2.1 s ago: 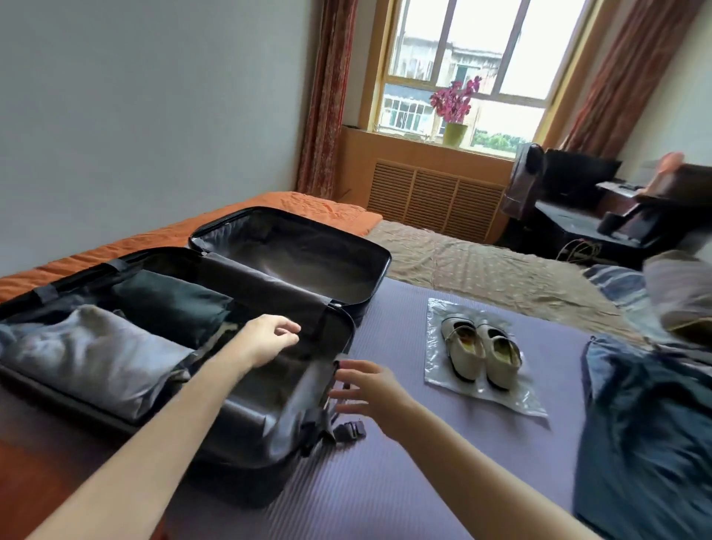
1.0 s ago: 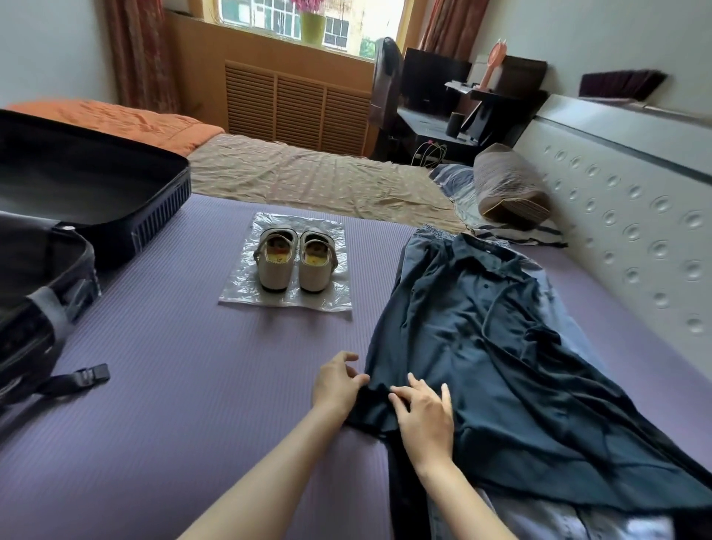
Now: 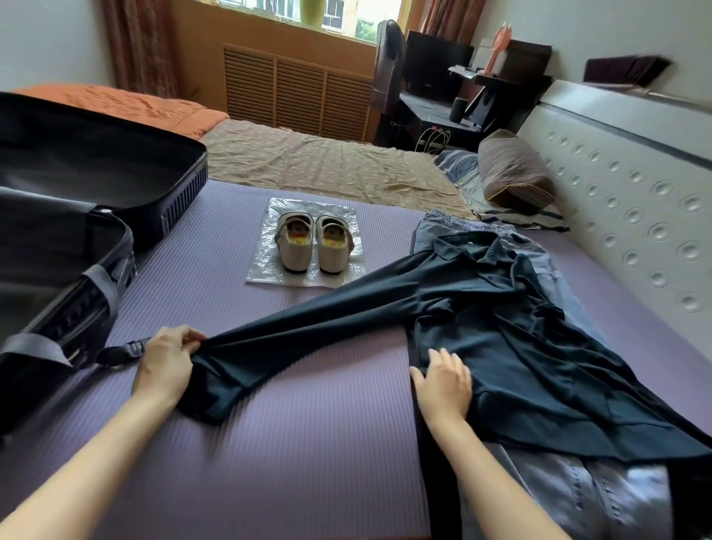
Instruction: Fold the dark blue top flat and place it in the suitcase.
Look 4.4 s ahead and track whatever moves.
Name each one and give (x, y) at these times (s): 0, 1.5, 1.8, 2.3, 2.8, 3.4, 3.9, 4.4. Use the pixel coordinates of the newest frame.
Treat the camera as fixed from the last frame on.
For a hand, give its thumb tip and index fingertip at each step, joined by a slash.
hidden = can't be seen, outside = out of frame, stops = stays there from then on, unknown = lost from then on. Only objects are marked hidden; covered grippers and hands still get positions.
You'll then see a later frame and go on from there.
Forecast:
dark blue long-sleeved collared top: (517, 351) (376, 367) (373, 352) (344, 355) (337, 356) (328, 345) (315, 331) (284, 308)
left hand: (190, 346)/(201, 343) (258, 302)/(246, 290) (274, 297)/(266, 292) (165, 283)/(161, 288) (230, 285)/(221, 271) (236, 285)/(234, 287) (201, 258)/(200, 259) (243, 322)/(241, 313)
right hand: (415, 360)/(436, 340) (329, 324)/(338, 306) (329, 317)/(339, 301) (265, 331)/(262, 324) (321, 282)/(315, 275) (313, 271)/(312, 261) (295, 218)/(299, 216) (290, 293)/(281, 284)

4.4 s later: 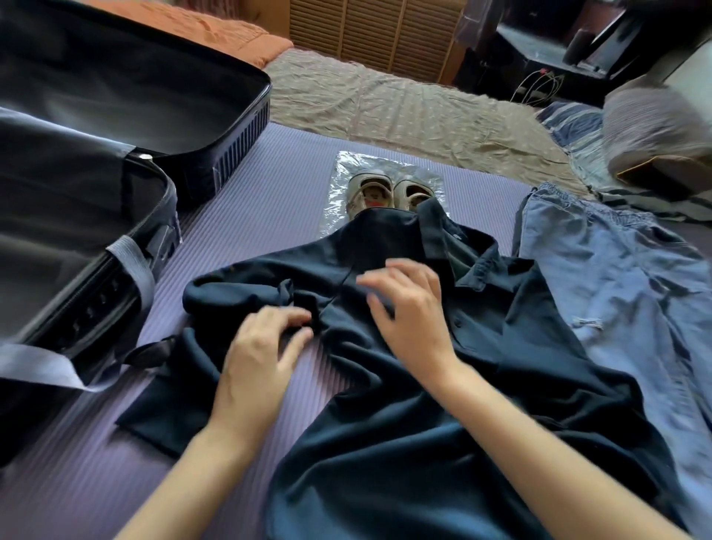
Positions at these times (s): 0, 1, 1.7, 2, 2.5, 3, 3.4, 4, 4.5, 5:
dark blue long-sleeved collared top: (428, 406) (417, 468) (410, 447) (407, 437) (421, 441) (443, 449) (439, 459) (473, 495) (482, 515) (474, 470)
left hand: (310, 332)/(306, 316) (224, 459)/(226, 445) (321, 372)/(310, 335) (281, 373)/(292, 355) (408, 453)/(382, 419) (418, 486)/(395, 401) (404, 446)/(398, 391) outside/(460, 494) outside/(454, 467) (506, 505)/(455, 394)
right hand: (372, 295)/(360, 282) outside (375, 526)/(387, 471) outside/(413, 493) (527, 522)/(512, 484) outside outside outside outside/(592, 471) (590, 426)/(594, 397)

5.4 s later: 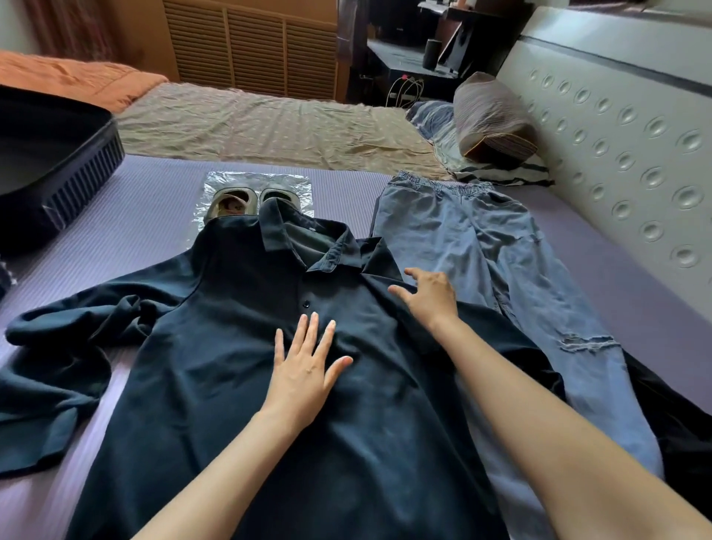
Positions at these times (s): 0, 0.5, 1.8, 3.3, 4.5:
dark blue long-sleeved collared top: (300, 384) (298, 377) (309, 364) (277, 372) (265, 388)
left hand: (351, 353)/(331, 320) (347, 348)/(332, 325) (233, 214)/(226, 205) (73, 417)/(70, 395) (109, 366)/(101, 331)
right hand: (391, 284)/(407, 269) (469, 275)/(468, 270) (359, 208)/(367, 204) (140, 397)/(141, 382) (347, 312)/(339, 330)

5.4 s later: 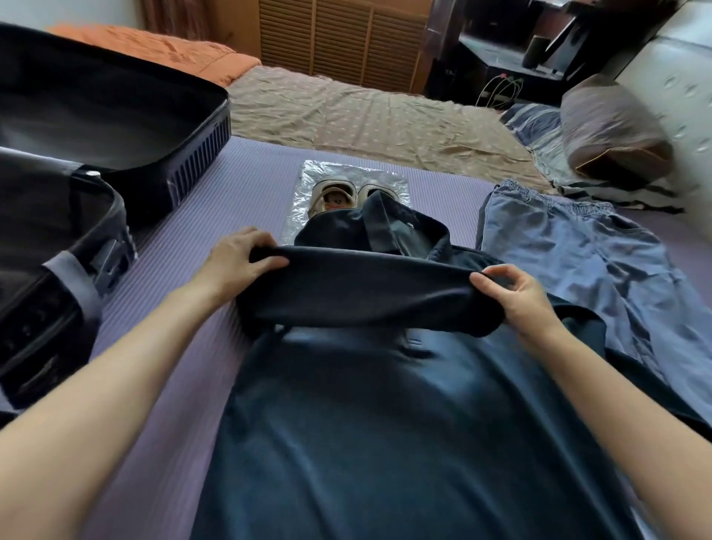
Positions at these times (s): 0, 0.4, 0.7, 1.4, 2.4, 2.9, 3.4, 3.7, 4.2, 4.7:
dark blue long-sleeved collared top: (400, 401) (400, 392) (398, 396) (380, 383) (380, 394) (398, 397) (387, 393) (391, 400) (399, 412) (427, 436)
left hand: (283, 261)/(276, 256) (300, 270)/(281, 246) (300, 338)/(267, 298) (222, 338)/(239, 311) (320, 295)/(299, 259) (322, 298)/(293, 262) (322, 298)/(294, 262) (359, 300)/(337, 270) (503, 437)/(479, 388) (535, 385)/(550, 388)
right hand: (469, 276)/(478, 277) (476, 292)/(488, 274) (360, 279)/(361, 264) (264, 221)/(265, 218) (418, 320)/(425, 290) (480, 291)/(486, 280) (437, 320)/(448, 291) (500, 334)/(507, 301) (661, 497)/(674, 447) (671, 455)/(650, 438)

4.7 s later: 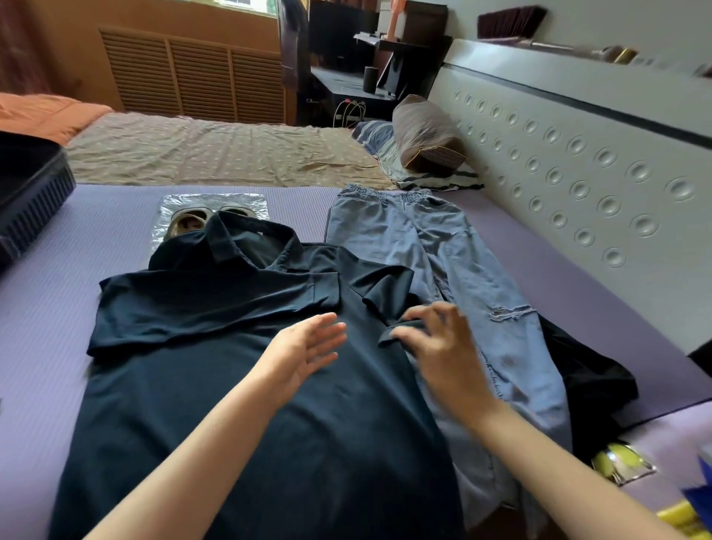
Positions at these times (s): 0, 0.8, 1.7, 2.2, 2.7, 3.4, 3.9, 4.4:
left hand: (325, 318)/(340, 318) (388, 477)/(378, 409) (291, 434)/(288, 399) (244, 352)/(244, 357) (152, 272)/(151, 276) (229, 318)/(227, 296) (276, 298)/(277, 291) (370, 320)/(375, 302)
right hand: (403, 334)/(394, 329) (404, 383)/(390, 366) (375, 361)/(365, 336) (373, 313)/(370, 310) (293, 248)/(300, 238) (331, 284)/(341, 264) (365, 262)/(364, 253) (364, 251)/(365, 256)

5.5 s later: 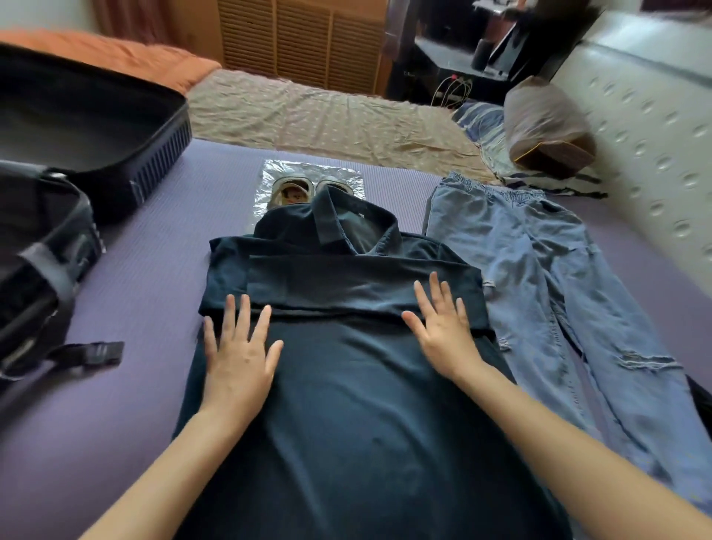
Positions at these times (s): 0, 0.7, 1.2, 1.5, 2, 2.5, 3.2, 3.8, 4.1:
dark blue long-sleeved collared top: (356, 367) (341, 380) (336, 382) (341, 380) (370, 387) (397, 386) (390, 372) (387, 374) (388, 378)
left hand: (276, 344)/(260, 315) (225, 392)/(216, 364) (204, 394)/(194, 358) (196, 377)/(187, 358) (275, 354)/(281, 334) (322, 354)/(321, 312) (315, 354)/(317, 323) (312, 349)/(318, 337) (311, 353)/(320, 334)
right hand: (405, 313)/(418, 279) (343, 370)/(358, 336) (186, 286)/(229, 274) (219, 286)/(222, 279) (312, 255)/(306, 253) (359, 271)/(377, 259) (339, 197)/(349, 201) (291, 208)/(313, 204) (305, 194)/(326, 192)

